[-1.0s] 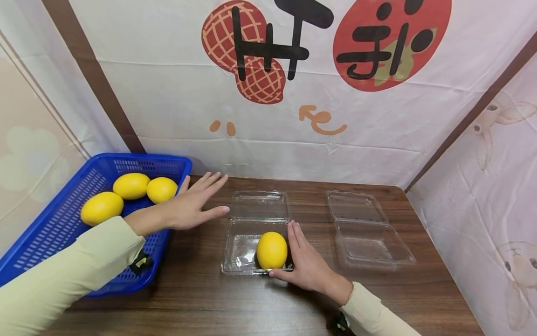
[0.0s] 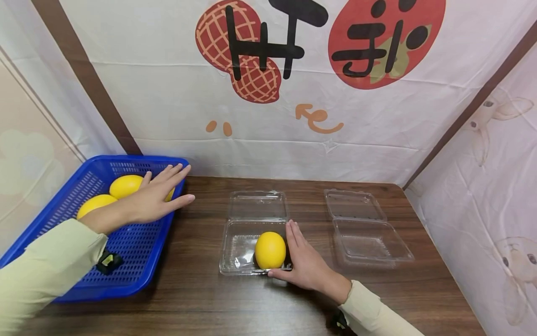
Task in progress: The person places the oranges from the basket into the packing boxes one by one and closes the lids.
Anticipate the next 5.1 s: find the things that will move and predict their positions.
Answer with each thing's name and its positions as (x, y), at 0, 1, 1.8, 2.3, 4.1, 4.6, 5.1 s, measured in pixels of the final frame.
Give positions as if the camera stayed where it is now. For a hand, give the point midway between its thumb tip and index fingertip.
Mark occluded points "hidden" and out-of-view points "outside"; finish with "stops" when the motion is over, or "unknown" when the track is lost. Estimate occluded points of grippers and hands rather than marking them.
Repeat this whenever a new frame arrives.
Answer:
yellow citrus fruit: (96, 205) (96, 205) (96, 205) (96, 205) (107, 208) (109, 208) (112, 207)
left hand: (182, 181) (152, 181) (143, 184) (135, 191) (102, 201) (101, 208) (105, 206)

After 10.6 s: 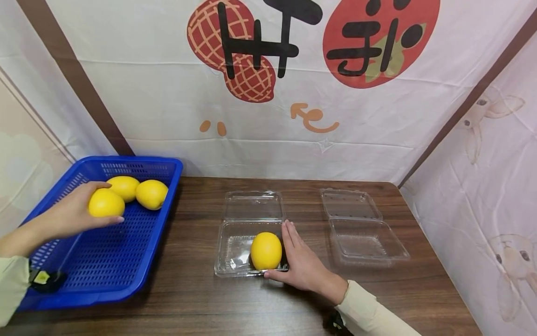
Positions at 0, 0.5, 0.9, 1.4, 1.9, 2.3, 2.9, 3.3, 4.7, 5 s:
yellow citrus fruit: (106, 204) (112, 204) (119, 205) (125, 205) (133, 206) (139, 207) (148, 209) (153, 212) (176, 217) (181, 218)
left hand: (106, 202) (112, 201) (119, 202) (127, 203) (134, 205) (140, 206) (149, 208) (156, 211) (180, 217) (184, 217)

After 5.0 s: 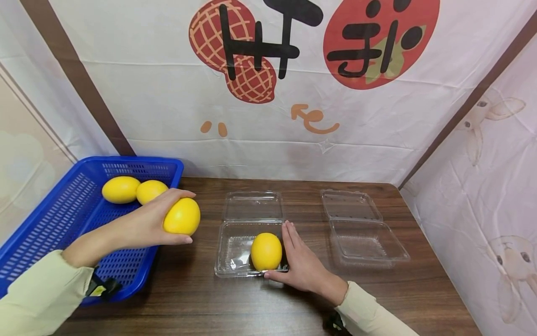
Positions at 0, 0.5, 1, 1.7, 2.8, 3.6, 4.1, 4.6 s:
yellow citrus fruit: (181, 217) (186, 218) (191, 220) (198, 222) (218, 227) (228, 233) (232, 237) (236, 243)
left hand: (184, 217) (189, 219) (195, 220) (202, 222) (219, 228) (229, 234) (232, 238) (236, 242)

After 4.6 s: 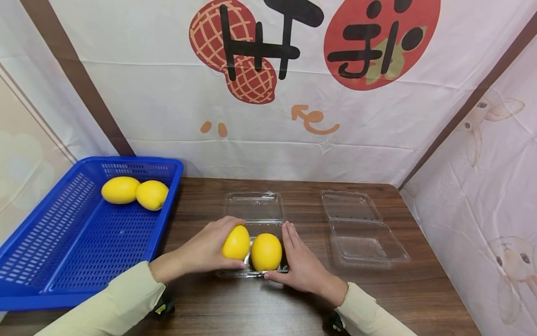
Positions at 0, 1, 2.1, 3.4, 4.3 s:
left hand: (236, 243) (240, 247) (240, 248) (215, 218) (213, 219)

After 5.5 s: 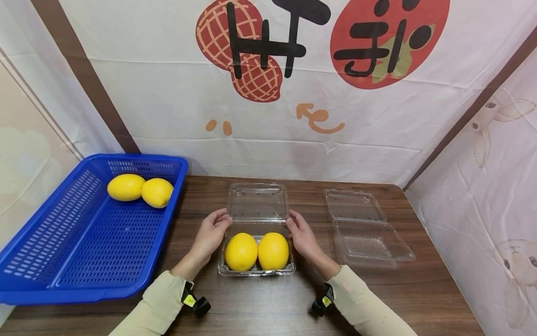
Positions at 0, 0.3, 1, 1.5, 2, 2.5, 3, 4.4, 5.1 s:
left hand: (218, 214) (218, 214) (216, 210) (215, 209) (214, 208) (213, 209) (213, 209) (208, 209) (214, 219)
right hand: (278, 215) (278, 214) (280, 212) (280, 212) (281, 212) (283, 213) (284, 212) (286, 214) (283, 227)

